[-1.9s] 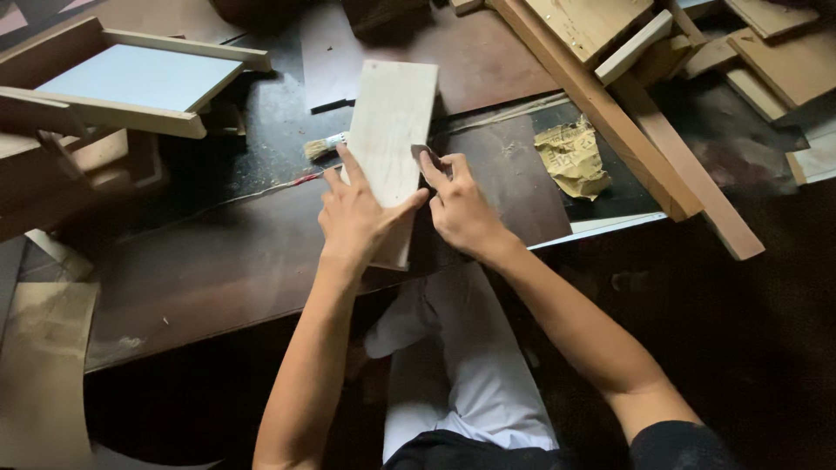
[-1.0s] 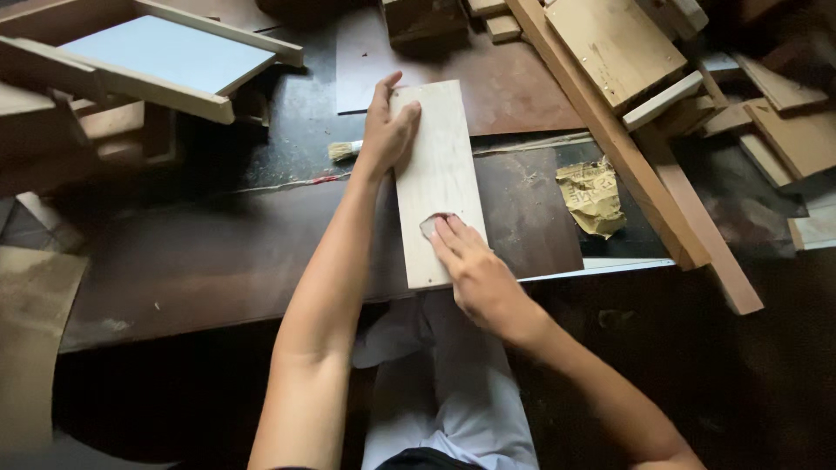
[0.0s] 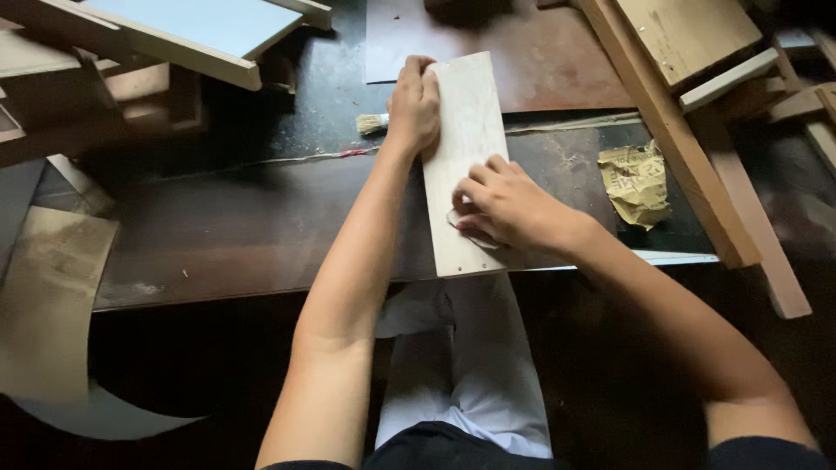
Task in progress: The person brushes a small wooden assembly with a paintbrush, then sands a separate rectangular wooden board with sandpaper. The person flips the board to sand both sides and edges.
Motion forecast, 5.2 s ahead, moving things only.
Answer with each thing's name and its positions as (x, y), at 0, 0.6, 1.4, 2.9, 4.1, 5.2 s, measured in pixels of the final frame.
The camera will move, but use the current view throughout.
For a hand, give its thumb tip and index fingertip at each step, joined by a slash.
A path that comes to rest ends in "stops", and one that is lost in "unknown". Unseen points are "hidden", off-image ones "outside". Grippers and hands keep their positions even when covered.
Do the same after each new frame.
pale rectangular wooden board: (468, 159) (475, 166) (473, 175) (462, 175) (448, 142) (455, 136)
small piece of sandpaper: (470, 227) (494, 204) (475, 185) (494, 140) (481, 169) (481, 130)
left hand: (429, 70)/(430, 64) (429, 77)/(428, 70) (429, 81)/(426, 75) (425, 90)/(413, 58) (435, 49)/(420, 21) (428, 59)/(420, 76)
right hand: (461, 229)/(464, 212) (477, 171)/(491, 162) (473, 151)/(490, 140) (485, 136)/(499, 129) (470, 154)/(476, 153) (472, 115)/(488, 115)

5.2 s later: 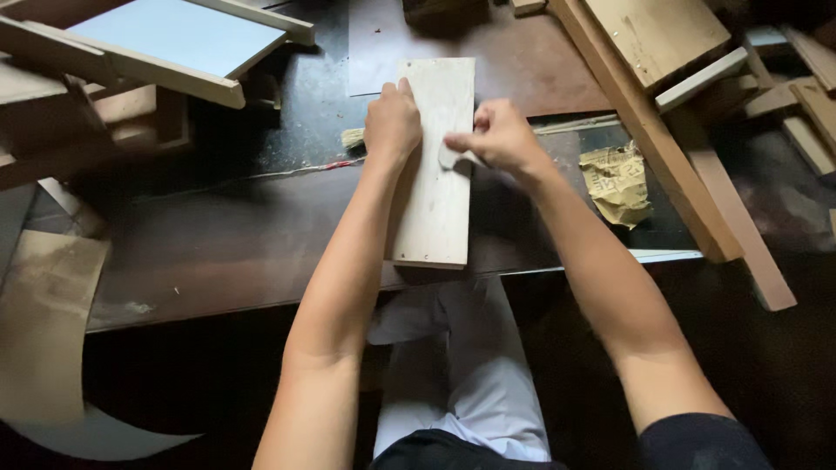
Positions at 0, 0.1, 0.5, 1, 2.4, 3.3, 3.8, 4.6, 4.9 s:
pale rectangular wooden board: (434, 159) (432, 158) (440, 161) (455, 171) (446, 170) stops
small piece of sandpaper: (456, 155) (453, 143) (451, 161) (459, 183) (470, 177) (463, 196) (460, 209) (457, 207) (446, 163)
left hand: (403, 87)/(396, 102) (401, 80)/(400, 100) (406, 106)/(411, 125) (414, 123)/(418, 137) (410, 142)/(420, 130) stops
right hand: (446, 142)/(462, 141) (444, 120)/(471, 125) (445, 180)/(466, 155) (483, 203)/(465, 179) (461, 203)/(461, 176) (462, 202)/(454, 199) (459, 220)/(451, 212) (467, 217)/(454, 208) (444, 167)/(433, 162)

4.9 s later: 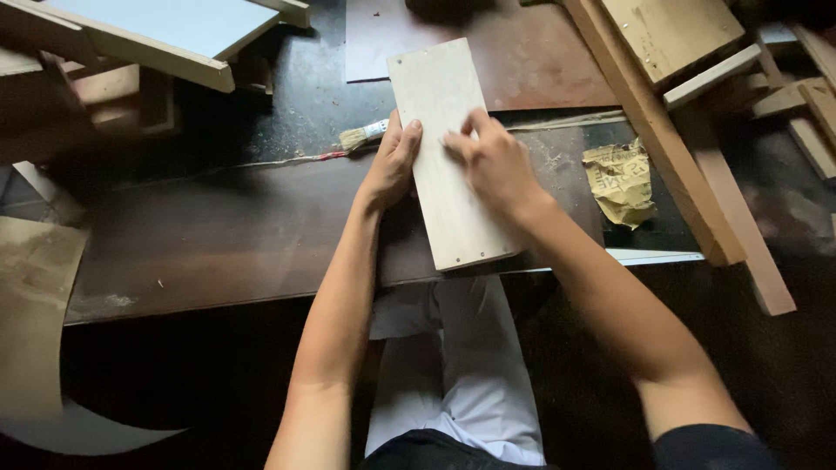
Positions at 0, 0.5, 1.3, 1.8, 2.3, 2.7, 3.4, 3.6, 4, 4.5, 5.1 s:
pale rectangular wooden board: (451, 153) (447, 152) (447, 150) (426, 149) (423, 106) (428, 92) (418, 92) stops
small piece of sandpaper: (453, 141) (458, 179) (440, 110) (431, 87) (435, 90) (448, 40) (435, 95) (438, 113) (438, 93) (450, 113) (440, 77)
left hand: (417, 120)/(425, 106) (417, 117)/(425, 102) (410, 120)/(418, 107) (395, 91)/(402, 87) (390, 55)/(400, 44) (393, 48)/(379, 15) stops
right hand: (451, 145)/(440, 140) (467, 189)/(450, 175) (451, 117)/(434, 109) (432, 104)/(422, 87) (420, 101)/(411, 102) (420, 62)/(427, 70) (437, 122)/(423, 105) (425, 136)/(420, 112) (428, 107)/(420, 98) (430, 134)/(425, 100) (424, 103)/(410, 67)

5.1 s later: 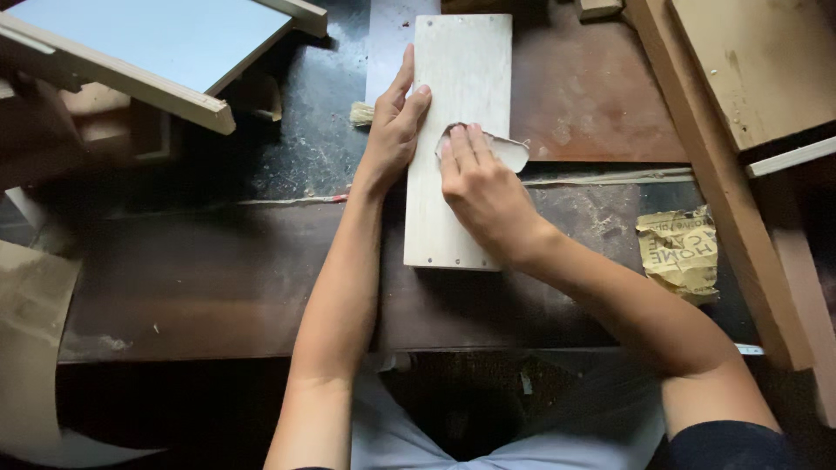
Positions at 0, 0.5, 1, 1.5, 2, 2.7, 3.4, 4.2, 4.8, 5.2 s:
pale rectangular wooden board: (460, 138) (459, 135) (457, 132) (456, 134) (461, 141) (469, 148) (468, 146) (474, 148) stops
small piece of sandpaper: (485, 149) (484, 157) (447, 156) (449, 189) (435, 202) (461, 273) (438, 264) (447, 257) (462, 246) (448, 253)
left hand: (426, 90)/(415, 44) (428, 87)/(416, 42) (423, 85)/(414, 38) (423, 82)/(417, 37) (427, 84)/(422, 39) (433, 92)/(425, 48) (433, 89)/(443, 58) (434, 91)/(438, 54) (435, 87)/(449, 67) (437, 88)/(453, 67)
right hand: (462, 177)/(449, 135) (466, 182)/(458, 162) (456, 180)/(446, 161) (447, 189)/(445, 150) (444, 192)/(445, 192) (454, 296)/(446, 286) (429, 286)/(430, 270) (446, 273)/(446, 265) (471, 264)/(451, 254) (453, 271)/(450, 247)

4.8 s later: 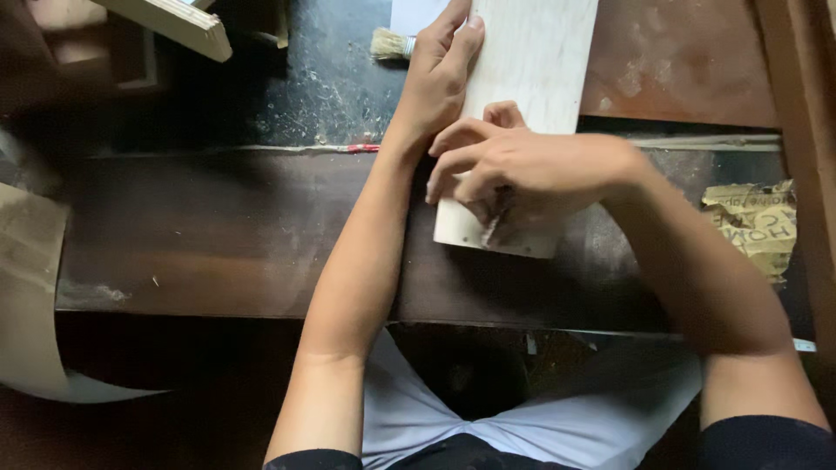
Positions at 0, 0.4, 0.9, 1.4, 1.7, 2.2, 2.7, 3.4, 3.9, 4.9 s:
pale rectangular wooden board: (520, 104) (521, 106) (520, 103) (514, 100) (503, 106) (507, 107) (510, 106) stops
small piece of sandpaper: (495, 222) (478, 228) (485, 225) (454, 199) (442, 206) (447, 230) (516, 140) (499, 170) (512, 212) (483, 224)
left hand: (478, 23)/outside (481, 26)/outside (480, 28)/outside (474, 24)/outside (467, 28)/outside (468, 28)/outside (469, 25)/outside (464, 23)/outside (465, 19)/outside (467, 13)/(484, 20)
right hand: (503, 244)/(482, 231) (481, 248)/(481, 222) (498, 242)/(448, 232) (449, 212)/(438, 184) (443, 188)/(441, 182) (434, 222)/(462, 184) (489, 144)/(526, 128) (480, 171)/(510, 154) (504, 229)/(530, 193) (475, 230)/(492, 201)

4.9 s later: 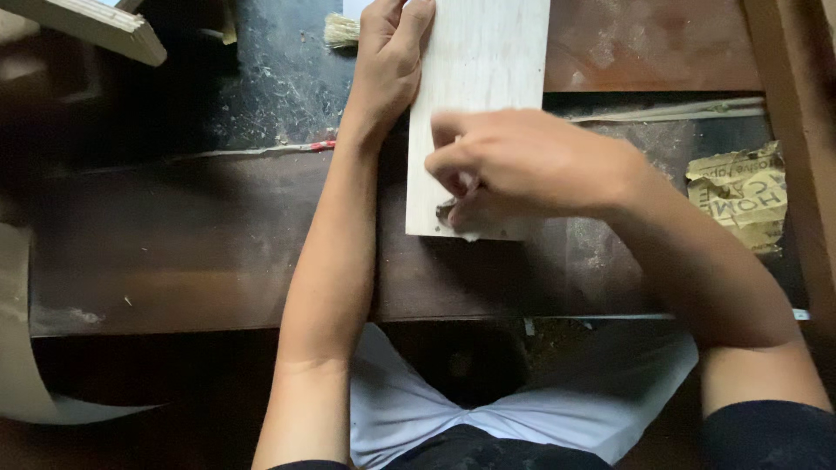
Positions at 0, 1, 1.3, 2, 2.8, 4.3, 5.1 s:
pale rectangular wooden board: (479, 86) (476, 91) (475, 90) (474, 82) (477, 81) (494, 105) (494, 105)
small piece of sandpaper: (458, 217) (445, 230) (444, 229) (496, 195) (484, 110) (513, 186) (502, 158)
left hand: outside/(447, 5) (423, 2)/(440, 17) outside/(437, 17) outside outside (506, 145)/(471, 104) (490, 128)/(447, 123)
right hand: (451, 224)/(466, 193) (412, 236)/(429, 208) (436, 230)/(455, 205) (461, 199)/(487, 175) (482, 148)/(470, 93) (520, 181)/(538, 188) (518, 147)/(546, 173)

